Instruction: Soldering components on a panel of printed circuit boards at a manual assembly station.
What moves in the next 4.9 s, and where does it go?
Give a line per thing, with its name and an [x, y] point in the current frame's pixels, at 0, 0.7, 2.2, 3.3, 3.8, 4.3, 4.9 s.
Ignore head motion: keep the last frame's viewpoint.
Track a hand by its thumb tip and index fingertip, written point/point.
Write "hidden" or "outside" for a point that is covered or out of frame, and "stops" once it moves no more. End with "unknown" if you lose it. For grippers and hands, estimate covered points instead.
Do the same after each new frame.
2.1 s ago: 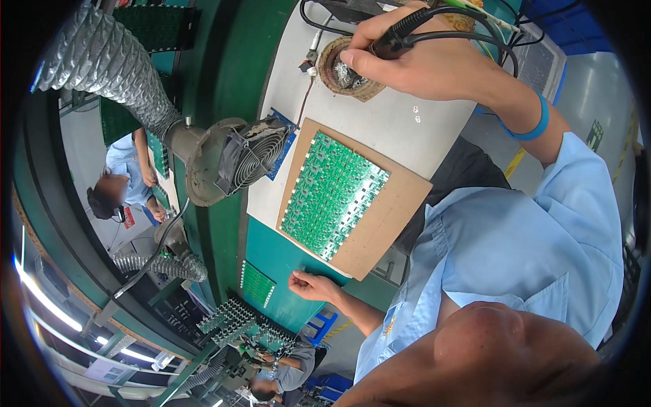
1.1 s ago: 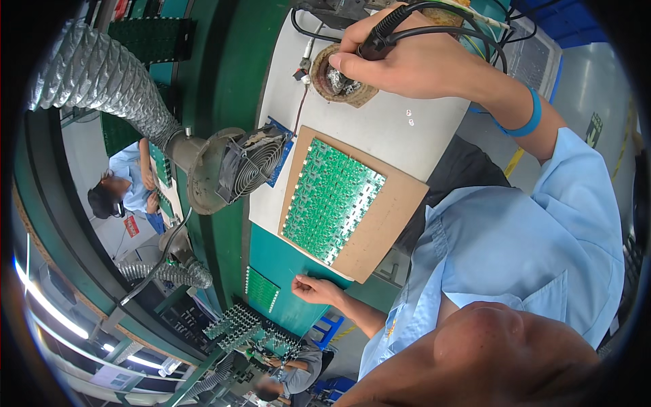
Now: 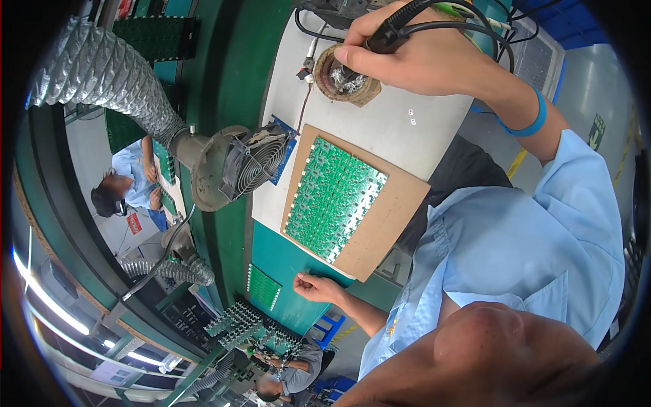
black soldering iron: [384, 38] [440, 104] [447, 159] [460, 194] [452, 195] stops
length of solder wire: hidden [295, 272] [252, 321] [238, 290] stops
right hand: [345, 54]/[361, 65] [451, 115]/[412, 82] [445, 183]/[425, 163] [464, 207]/[445, 190] [458, 209]/[437, 195] stops

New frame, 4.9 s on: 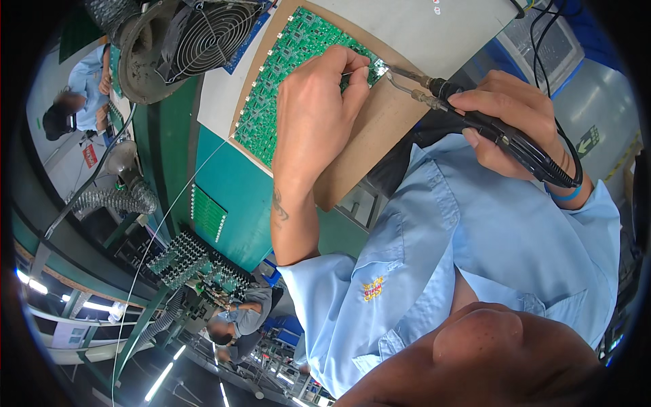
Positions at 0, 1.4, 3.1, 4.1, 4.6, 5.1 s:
black soldering iron: [470, 110] [479, 110] [454, 125] [448, 135] [440, 133] [437, 134]
length of solder wire: [165, 214] [171, 224] hidden [194, 249] [194, 244] [182, 239]
right hand: [477, 134]/[456, 101] [481, 133]/[462, 102] [461, 144]/[437, 114] [454, 151]/[428, 130] [446, 149]/[421, 131] [442, 149]/[417, 130]

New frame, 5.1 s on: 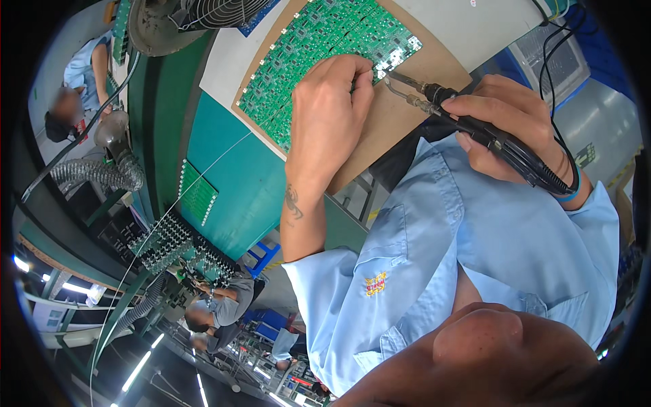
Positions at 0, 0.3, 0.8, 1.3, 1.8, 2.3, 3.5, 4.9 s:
black soldering iron: [465, 116] [464, 116] [465, 119] [475, 120] [463, 125] [450, 127] [446, 132] [489, 29]
length of solder wire: [169, 210] [184, 214] [180, 214] [183, 218] [195, 233] [174, 224] [176, 220] [185, 249]
left hand: [364, 80]/[362, 78] [366, 80]/[365, 77] [365, 80]/[367, 75] [364, 80]/[363, 76] [347, 89]/[345, 85] [350, 95]/[351, 87] [355, 93]/[356, 88] [314, 121]/[314, 119]
right hand: [466, 134]/[449, 108] [465, 135]/[448, 107] [468, 138]/[450, 109] [475, 139]/[460, 111] [466, 145]/[446, 118] [454, 146]/[431, 122] [451, 151]/[429, 123] [464, 46]/[455, 10]

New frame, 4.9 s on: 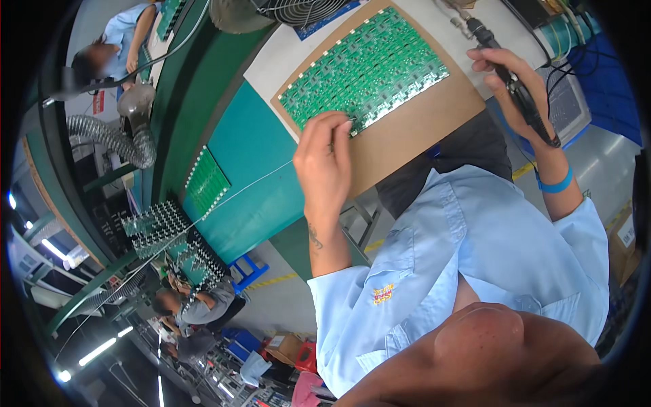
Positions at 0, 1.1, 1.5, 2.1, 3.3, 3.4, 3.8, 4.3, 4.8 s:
black soldering iron: [500, 66] [474, 78] [476, 79] [454, 98] [476, 136] [477, 141] [464, 141] [460, 140] [457, 142]
length of solder wire: [193, 225] [256, 235] [255, 228] [279, 168] [169, 149] [174, 151] [180, 154] [179, 142] [187, 154]
brown cardboard sheet: [380, 102] [376, 107] [378, 108] [391, 110] stops
left hand: [346, 129]/[347, 127] [311, 160]/[307, 161] [315, 157]/[311, 159] [377, 145]/[367, 142] [374, 103]/[372, 99] [375, 102]/[373, 99] [376, 107]/[372, 103] [376, 106]/[373, 101] [380, 101]/[379, 95]
right hand: [480, 80]/[476, 50] [465, 130]/[457, 82] [467, 130]/[461, 80] [439, 155]/[439, 105] [478, 168]/[469, 132] [476, 168]/[467, 136] [462, 164]/[454, 139] [458, 163]/[450, 138] [455, 166]/[447, 140]

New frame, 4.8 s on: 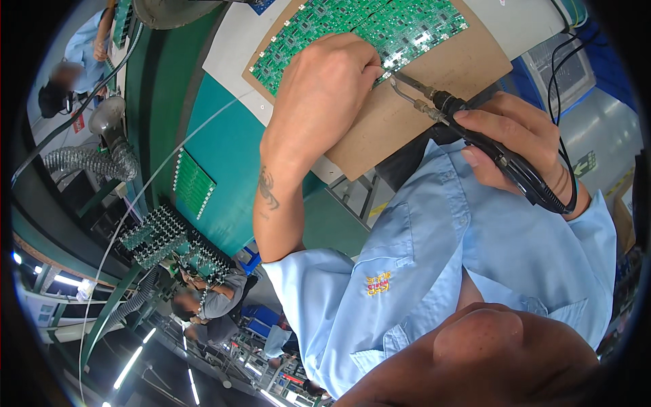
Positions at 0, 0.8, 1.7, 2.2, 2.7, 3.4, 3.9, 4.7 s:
black soldering iron: [469, 122] [479, 126] [454, 132] [453, 132] [452, 131] [456, 137] [439, 143] [431, 141]
length of solder wire: [151, 179] [139, 177] [152, 199] [151, 194] [151, 197] [152, 200] [163, 206] [167, 193]
left hand: [367, 71]/[365, 63] [360, 71]/[359, 65] [347, 91]/[342, 91] [352, 86]/[351, 79] unknown
right hand: [466, 149]/[457, 120] [476, 157]/[471, 123] [452, 156]/[441, 127] unknown

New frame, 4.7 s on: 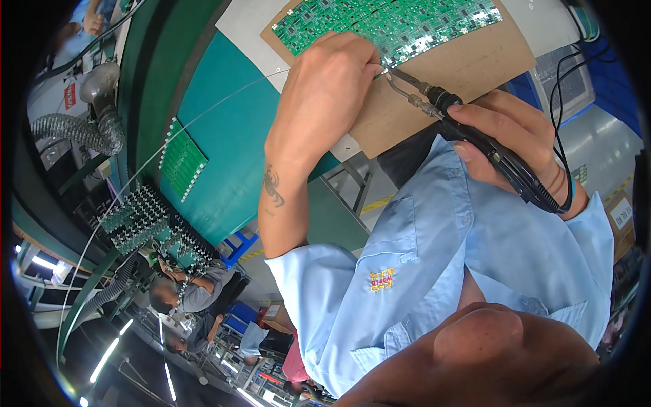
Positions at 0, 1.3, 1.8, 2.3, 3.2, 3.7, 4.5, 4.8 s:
black soldering iron: [463, 119] [557, 18] [518, 43] [489, 61] [476, 142] [468, 133] stops
length of solder wire: [155, 155] [152, 159] [160, 183] [161, 190] [136, 163] [137, 158] [145, 160] [151, 163]
left hand: [368, 70]/[363, 71] [356, 67]/[352, 61] [334, 80]/[329, 76] [331, 89]/[329, 84] [366, 83]/[365, 77] [362, 82]/[360, 78] [370, 81]/[371, 77] [369, 81]/[370, 77]
right hand: [459, 144]/[452, 113] outside [506, 67]/[505, 28] [475, 104]/[476, 62] [473, 168]/[469, 147] [467, 155]/[460, 136] stops

